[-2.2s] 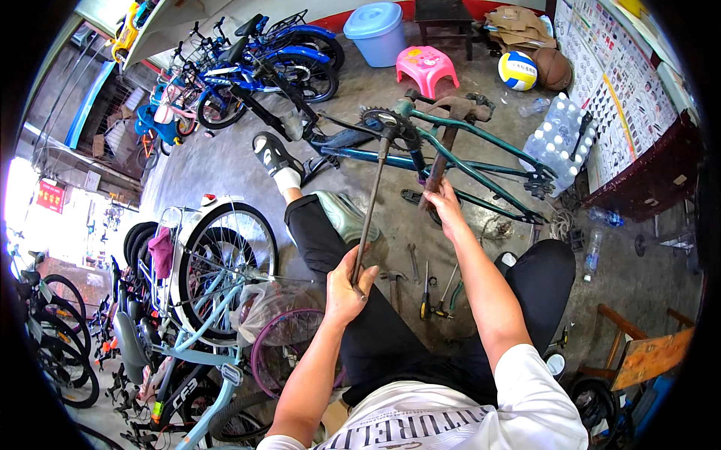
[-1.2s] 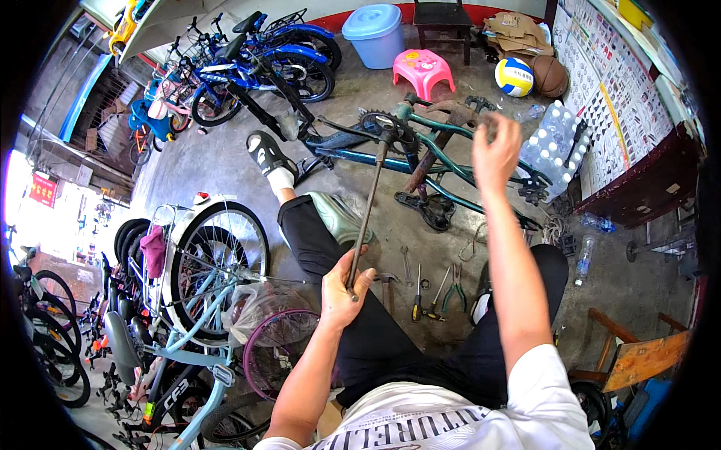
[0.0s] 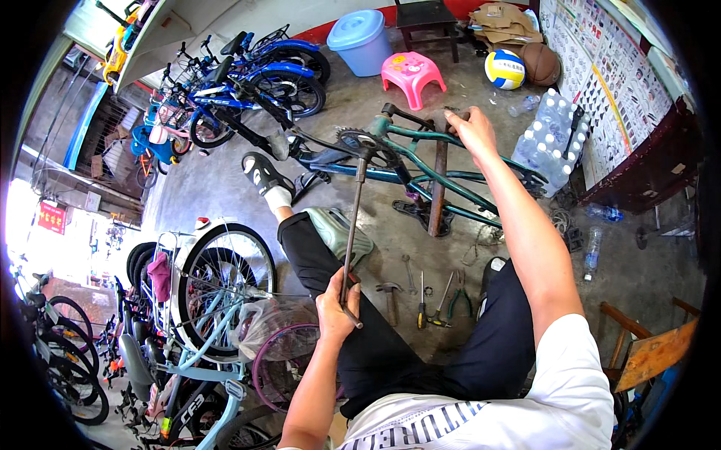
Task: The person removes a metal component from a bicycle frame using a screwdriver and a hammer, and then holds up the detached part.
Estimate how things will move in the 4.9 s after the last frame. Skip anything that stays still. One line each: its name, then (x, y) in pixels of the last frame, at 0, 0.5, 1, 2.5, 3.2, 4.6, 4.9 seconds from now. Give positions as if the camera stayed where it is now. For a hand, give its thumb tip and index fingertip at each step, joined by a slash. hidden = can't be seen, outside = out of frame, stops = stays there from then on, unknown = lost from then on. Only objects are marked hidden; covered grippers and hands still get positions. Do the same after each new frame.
long T-handle socket wrench: (354, 223) (357, 224) (357, 219) (344, 229) (341, 219) stops
large rusty claw hammer: (439, 174) (430, 177) (432, 180) (409, 182) (414, 179) (414, 172) (413, 171)
left hand: (357, 287)/(346, 268) (354, 284)/(347, 266) (347, 283)/(356, 270) (333, 280)/(328, 264) (321, 271)/(324, 258) (318, 265)/(326, 254) (319, 264)/(327, 253)
right hand: (448, 114)/(461, 121) (439, 118)/(452, 119) (446, 114)/(457, 118) (436, 126)/(451, 138) (446, 121)/(455, 128) (464, 114)/(467, 124) (464, 109)/(472, 115)

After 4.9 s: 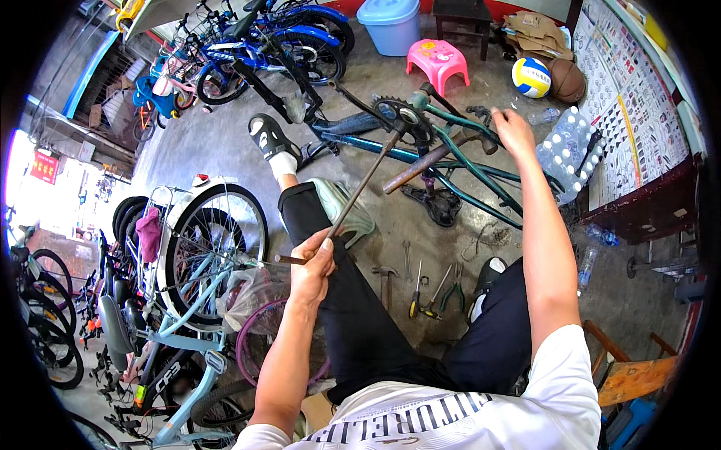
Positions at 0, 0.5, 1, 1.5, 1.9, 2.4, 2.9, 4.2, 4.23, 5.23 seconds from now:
large rusty claw hammer: (434, 157) (430, 159) (430, 159) (430, 159) (430, 159) (430, 159) (430, 159) (430, 147) (430, 145) (415, 166)
left hand: (331, 239)/(339, 229) (328, 236)/(334, 225) (323, 249)/(302, 222) (302, 252)/(292, 247) (301, 246)/(291, 246) (301, 243)/(292, 244) (307, 238)/(297, 240) (319, 242)/(310, 243) (320, 243)/(312, 243) (331, 233)/(320, 230)
right hand: (497, 107)/(501, 115) (332, 278)/(328, 256) (322, 260)/(326, 260) (321, 257)/(325, 264) (316, 255)/(323, 261) (315, 255)/(327, 261) (319, 250)/(331, 256) (465, 132)/(476, 147) (465, 132)/(476, 147) (339, 239)/(345, 248)

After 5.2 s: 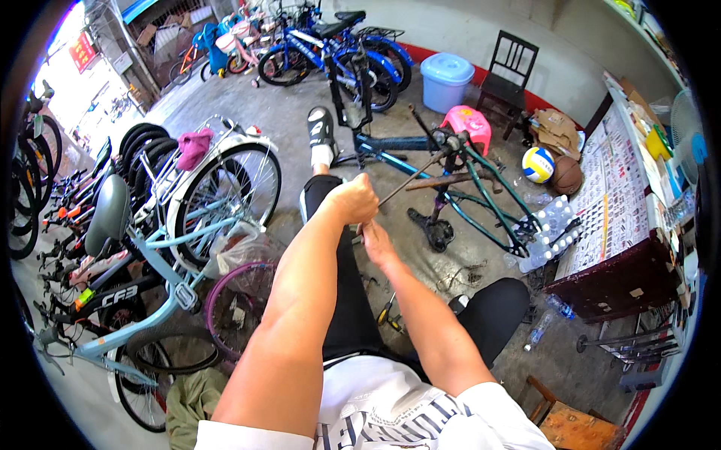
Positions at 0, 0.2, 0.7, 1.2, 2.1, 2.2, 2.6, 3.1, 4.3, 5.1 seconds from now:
long T-handle socket wrench: (400, 188) (404, 184) (404, 186) (390, 206) (400, 222) (402, 218) (406, 202) (392, 218) (380, 233) (388, 240)
large rusty claw hammer: (443, 180) (443, 180) (443, 180) (443, 180) hidden hidden hidden hidden (491, 181) (481, 191)
left hand: (361, 212)/(354, 206) (359, 211)/(351, 203) (366, 213)/(356, 200) (364, 221)/(354, 222) (373, 243)/(364, 251) (375, 238)/(364, 248) (383, 221)/(367, 231) (379, 219)/(368, 227) (386, 237)/(370, 246) (390, 239)/(376, 246)
right hand: (367, 217)/(361, 232) (364, 218)/(359, 229) (369, 214)/(366, 230) (369, 232)/(380, 252) (380, 243)/(396, 245) (381, 241)/(397, 245) (391, 239)/(409, 245) (456, 253)/(466, 237) (514, 204)/(517, 192) (503, 212)/(508, 200)

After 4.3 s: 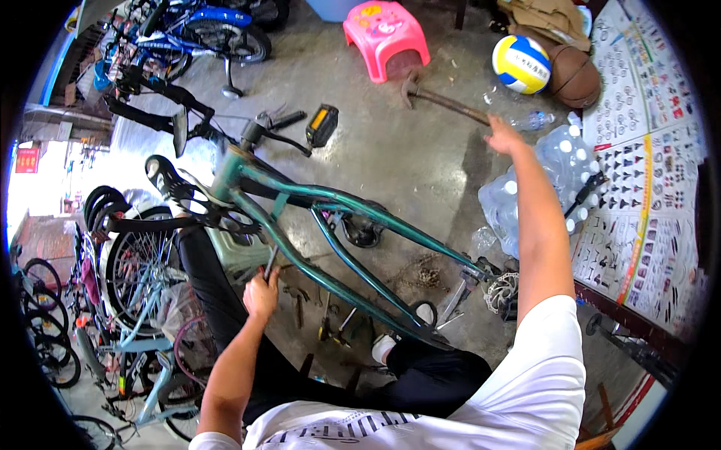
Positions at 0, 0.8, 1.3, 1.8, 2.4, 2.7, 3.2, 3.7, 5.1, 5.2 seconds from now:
long T-handle socket wrench: (272, 262) (282, 270) (270, 264) (283, 257) (257, 283) (227, 300) (190, 315) (184, 307) (193, 290) (193, 287)
large rusty claw hammer: (445, 102) (436, 116) (434, 112) (505, 105) (398, 353) (326, 340) (329, 316) (333, 319) (443, 295) (456, 296)
left hand: (276, 271)/(268, 281) (277, 275)/(271, 283) (275, 271)/(267, 285) (280, 266)/(272, 277) (255, 302)/(256, 302) (210, 307)/(219, 298) (184, 341)/(194, 328) (184, 338)/(191, 328) (179, 332)/(186, 318) (174, 331)/(182, 317)
right hand: (486, 138)/(490, 115) (473, 147)/(480, 125) (462, 146)/(465, 134) (521, 169)/(529, 177) (342, 384)/(356, 373) (289, 350)/(303, 352) (288, 316)/(305, 324) (296, 313)/(310, 320) (427, 306)/(439, 305) (443, 303)/(453, 301)

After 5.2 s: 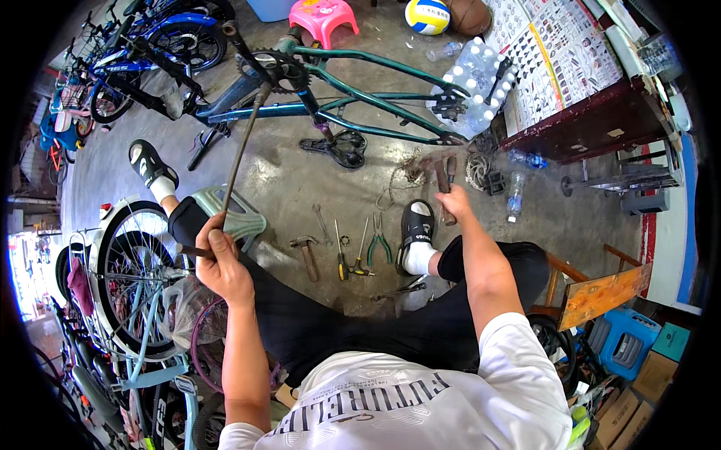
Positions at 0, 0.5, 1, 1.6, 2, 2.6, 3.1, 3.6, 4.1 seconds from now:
long T-handle socket wrench: (241, 154) (239, 158) (234, 148) (228, 142) (230, 142) (231, 150) (223, 160) (224, 171) (235, 170)
large rusty claw hammer: (444, 184) (456, 178) (553, 213) (468, 351) (458, 356) (462, 212) (403, 147) (410, 146) (410, 146)
left hand: (211, 230)/(218, 214) (217, 229)/(223, 216) (209, 216)/(215, 202) (197, 212)/(205, 202) (196, 208)/(204, 195) (202, 216)/(211, 209) (195, 238)/(203, 234) (215, 228)/(221, 221) (230, 218)/(227, 206)
right hand: (436, 193)/(443, 192) (454, 179)/(458, 188) (537, 246)/(540, 241) (444, 356)/(439, 359) (442, 355)/(427, 360) (456, 239)/(464, 239) (408, 163)/(415, 157) (498, 137)/(498, 132) (212, 9)/(223, 16)

